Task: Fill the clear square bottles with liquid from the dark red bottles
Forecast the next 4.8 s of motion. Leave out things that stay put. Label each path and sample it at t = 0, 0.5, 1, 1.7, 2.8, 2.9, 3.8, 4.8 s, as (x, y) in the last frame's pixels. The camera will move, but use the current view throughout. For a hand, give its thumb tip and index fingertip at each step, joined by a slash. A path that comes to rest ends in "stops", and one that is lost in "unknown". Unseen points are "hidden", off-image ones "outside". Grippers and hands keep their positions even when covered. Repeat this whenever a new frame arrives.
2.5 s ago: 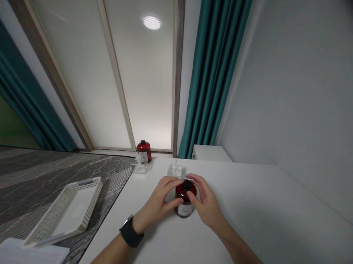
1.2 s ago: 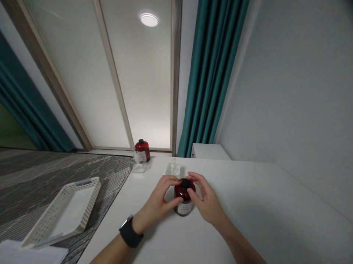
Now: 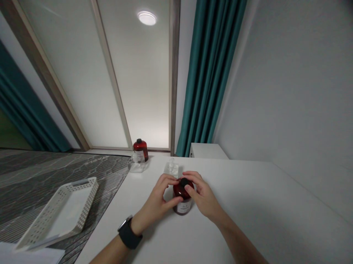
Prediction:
dark red bottle with white label: (183, 197) (183, 196) (184, 196) (192, 181) (165, 182) (163, 181) (168, 174) (169, 170)
clear square glass bottle: (173, 169) (173, 169) (173, 169) (173, 169) (174, 167) (175, 168) (190, 186) (194, 194)
left hand: (182, 197)/(180, 185) (182, 197)/(180, 185) (180, 194)/(179, 185) (163, 183)/(170, 176) (165, 185)/(163, 168) (164, 183)/(161, 167) (168, 180)/(161, 165) (188, 207)/(187, 184)
right hand: (185, 185)/(181, 179) (184, 184)/(181, 183) (186, 190)/(183, 177) (190, 184)/(197, 166) (172, 177)/(174, 162) (174, 177)/(175, 163) (191, 195)/(192, 175) (199, 207)/(193, 186)

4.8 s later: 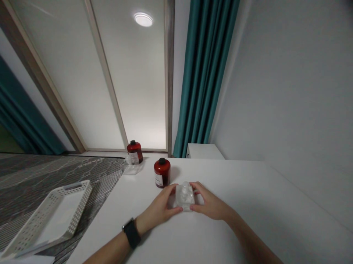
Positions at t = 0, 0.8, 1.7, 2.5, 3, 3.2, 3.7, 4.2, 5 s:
clear square glass bottle: (185, 196) (208, 182) (236, 169) (256, 157) (261, 156) (261, 156) (260, 155) (264, 156) (264, 156)
left hand: (181, 209)/(180, 186) (204, 195)/(206, 178) (231, 180)/(229, 166) (254, 164)/(249, 153) (258, 164)/(254, 154) (256, 165)/(253, 154) (255, 165)/(251, 152) (251, 167)/(251, 157) (243, 179)/(244, 178)
right hand: (191, 208)/(186, 187) (212, 191)/(206, 174) (252, 178)/(250, 165) (274, 178)/(287, 174) (273, 178)/(288, 175) (273, 177)/(286, 174) (274, 175)/(283, 172) (275, 175)/(283, 171) (265, 177)/(263, 172)

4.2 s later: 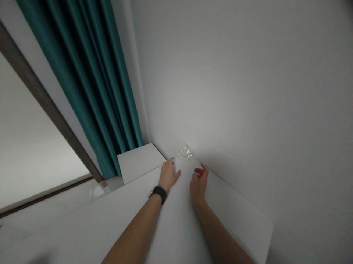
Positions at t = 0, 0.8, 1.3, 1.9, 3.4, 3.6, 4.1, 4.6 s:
left hand: (179, 171)/(175, 159) (168, 201)/(170, 198) (169, 199)/(170, 196) (169, 198)/(171, 195) (51, 261)/(61, 251) unknown
right hand: (195, 174)/(200, 165) (188, 183)/(187, 175) (184, 164)/(194, 153) (184, 163)/(194, 152) (112, 239)/(116, 214) outside/(65, 255) outside outside

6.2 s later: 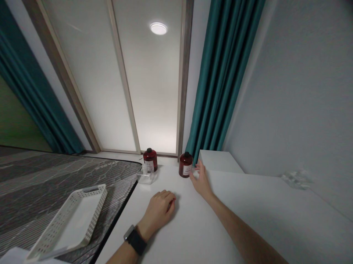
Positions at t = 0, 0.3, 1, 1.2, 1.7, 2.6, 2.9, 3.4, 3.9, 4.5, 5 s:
dark red bottle with white label: (150, 161) (150, 161) (150, 161) (151, 160) (156, 166) (195, 192) (208, 205) (209, 205) (209, 211) (206, 221) (208, 222)
clear square glass bottle: (147, 175) (147, 175) (148, 177) (148, 177) (149, 180) (182, 206) (190, 210) (190, 194) (191, 201) (197, 198) (197, 198)
small black bottle cap: (149, 150) (149, 150) (149, 150) (149, 150) (154, 156) (196, 180) (212, 192) (213, 193) (214, 200) (210, 209) (212, 210)
left hand: (172, 201)/(175, 204) (162, 189)/(164, 188) (150, 180)/(143, 174) (150, 179)/(143, 174) (152, 182)/(144, 177) (183, 216)/(181, 204) (189, 218)/(188, 203) (193, 200)/(184, 191) (184, 200)/(185, 188) (207, 224)/(207, 201) (212, 227)/(203, 207)
right hand: (190, 173)/(198, 159) (184, 177)/(178, 170) (151, 159)/(156, 149) (146, 160)/(151, 151) (153, 167)/(157, 156) (195, 195)/(196, 178) (211, 209)/(211, 188) (206, 210)/(211, 186) (209, 221)/(205, 193) (218, 219)/(207, 197) (207, 211)/(211, 193)

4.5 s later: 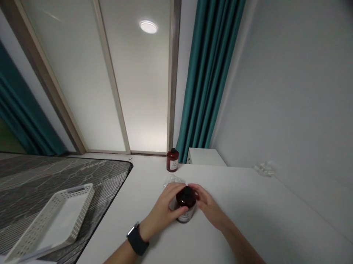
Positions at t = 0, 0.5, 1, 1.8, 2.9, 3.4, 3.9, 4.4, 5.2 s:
dark red bottle with white label: (186, 205) (187, 205) (189, 207) (187, 209) (183, 211) stops
small black bottle cap: (188, 192) (189, 193) (191, 194) (188, 195) (185, 198) stops
left hand: (187, 206)/(187, 187) (191, 209)/(183, 194) (191, 210)/(183, 194) (187, 201)/(191, 188) (185, 200)/(181, 199) (183, 203)/(180, 195) (183, 202)/(179, 196) (184, 202)/(178, 199) (183, 203)/(176, 201)
right hand: (195, 201)/(189, 186) (187, 196)/(191, 182) (188, 195)/(191, 187) (185, 225)/(183, 189) (175, 224)/(179, 192) (198, 200)/(194, 186) (194, 201)/(188, 190) (196, 198)/(191, 187) (190, 199)/(187, 187)

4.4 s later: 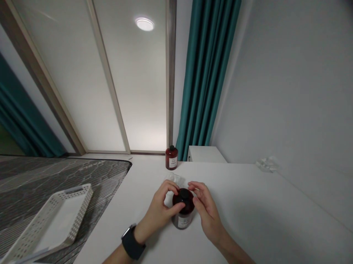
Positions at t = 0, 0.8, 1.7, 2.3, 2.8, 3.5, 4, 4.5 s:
dark red bottle with white label: (183, 209) (183, 209) (183, 210) (184, 208) (184, 209) (184, 208) (186, 204) (191, 181)
clear square glass bottle: (176, 180) (176, 180) (176, 180) (176, 180) (176, 180) (176, 180) (176, 180) (172, 186)
small black bottle cap: (184, 194) (183, 195) (183, 195) (199, 188) (204, 187) stops
left hand: (183, 200)/(176, 198) (182, 201)/(175, 199) (182, 200)/(175, 200) (185, 210)/(176, 200) (181, 208)/(176, 200) (159, 180)/(159, 177) (165, 184)/(168, 180) (169, 187)/(168, 179)
right hand: (195, 195)/(190, 184) (190, 197)/(186, 185) (185, 199)/(182, 193) (200, 189)/(201, 183) (205, 189)/(201, 188) (192, 203)/(192, 182) (186, 209)/(190, 180) (191, 180)/(195, 160)

